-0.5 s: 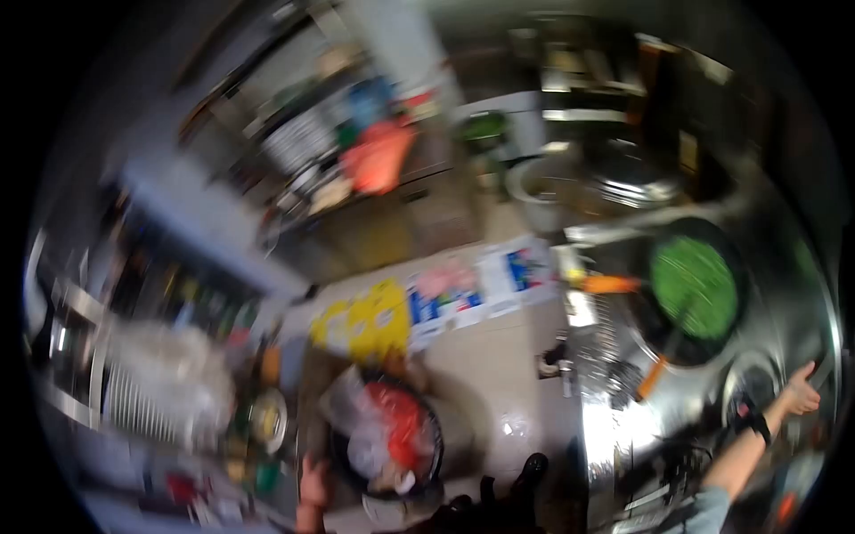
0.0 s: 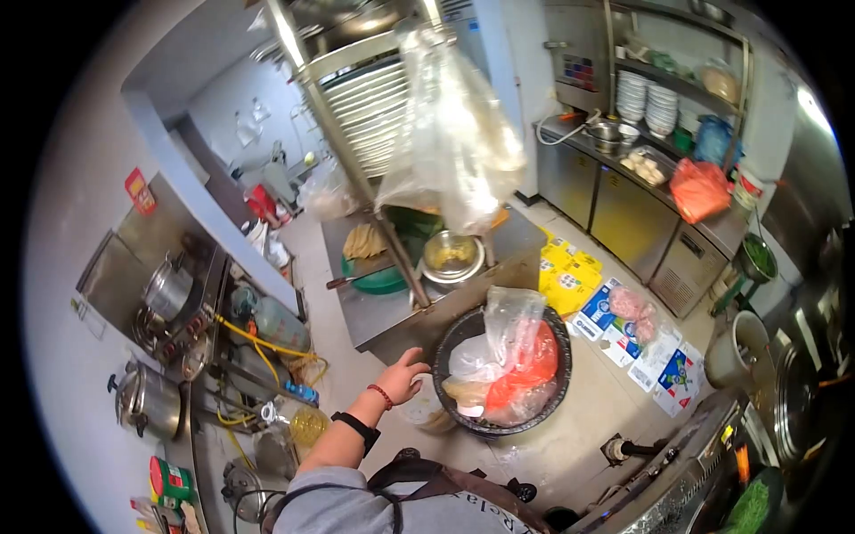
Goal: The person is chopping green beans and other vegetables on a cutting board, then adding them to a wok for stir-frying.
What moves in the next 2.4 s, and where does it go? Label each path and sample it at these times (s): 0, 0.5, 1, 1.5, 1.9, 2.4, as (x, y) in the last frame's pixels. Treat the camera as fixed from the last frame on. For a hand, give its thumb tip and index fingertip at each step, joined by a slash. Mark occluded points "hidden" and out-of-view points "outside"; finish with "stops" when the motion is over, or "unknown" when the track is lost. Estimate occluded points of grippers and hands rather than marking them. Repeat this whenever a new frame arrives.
left hand: (419, 382)/(428, 370) (289, 381)/(288, 369) (269, 287)/(269, 276) (272, 227)/(268, 222) (306, 193)/(302, 194) (307, 183)/(305, 184)

